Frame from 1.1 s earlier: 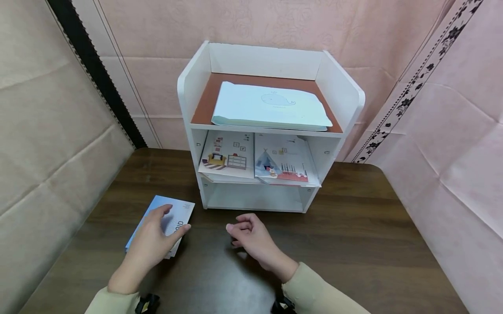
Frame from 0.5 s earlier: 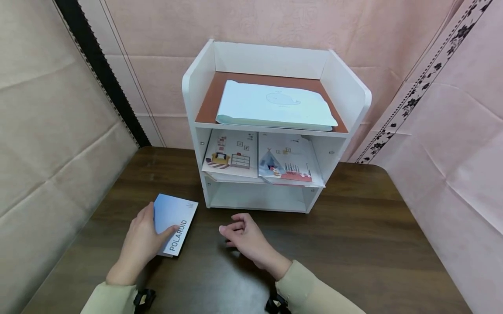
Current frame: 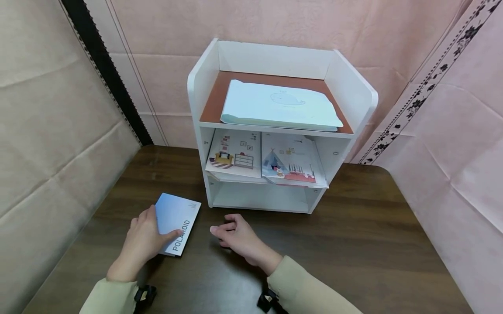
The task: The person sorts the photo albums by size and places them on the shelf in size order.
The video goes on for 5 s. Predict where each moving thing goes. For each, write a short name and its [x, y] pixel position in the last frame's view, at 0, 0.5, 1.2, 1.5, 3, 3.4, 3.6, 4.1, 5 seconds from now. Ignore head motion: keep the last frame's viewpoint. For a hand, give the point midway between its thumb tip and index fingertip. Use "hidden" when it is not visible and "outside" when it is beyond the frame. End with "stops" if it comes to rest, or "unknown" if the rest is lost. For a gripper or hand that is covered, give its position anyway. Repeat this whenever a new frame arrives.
blue Polaroid photo album: [173, 224] [179, 228] [187, 231] [187, 232] [233, 232] [247, 220] [250, 220] [251, 221] [241, 209]
left hand: [165, 219] [169, 223] [172, 225] [173, 227] [210, 226] [225, 221] [229, 220] [231, 221] [221, 208]
right hand: [217, 222] [209, 223] [205, 226] [207, 227] [244, 224] [261, 216] [264, 216] [264, 217] [251, 225]

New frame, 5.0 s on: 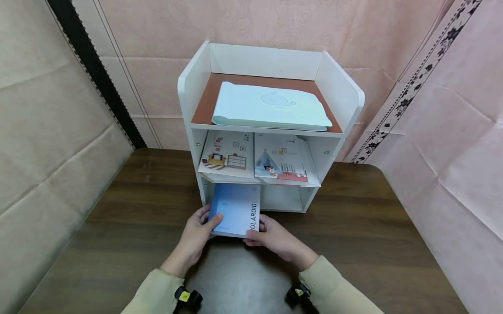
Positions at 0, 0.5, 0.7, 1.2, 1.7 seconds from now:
blue Polaroid photo album: [235, 209] [233, 211] [232, 211] [232, 206] [230, 200]
right hand: [245, 225] [244, 227] [244, 226] [241, 224] [237, 219]

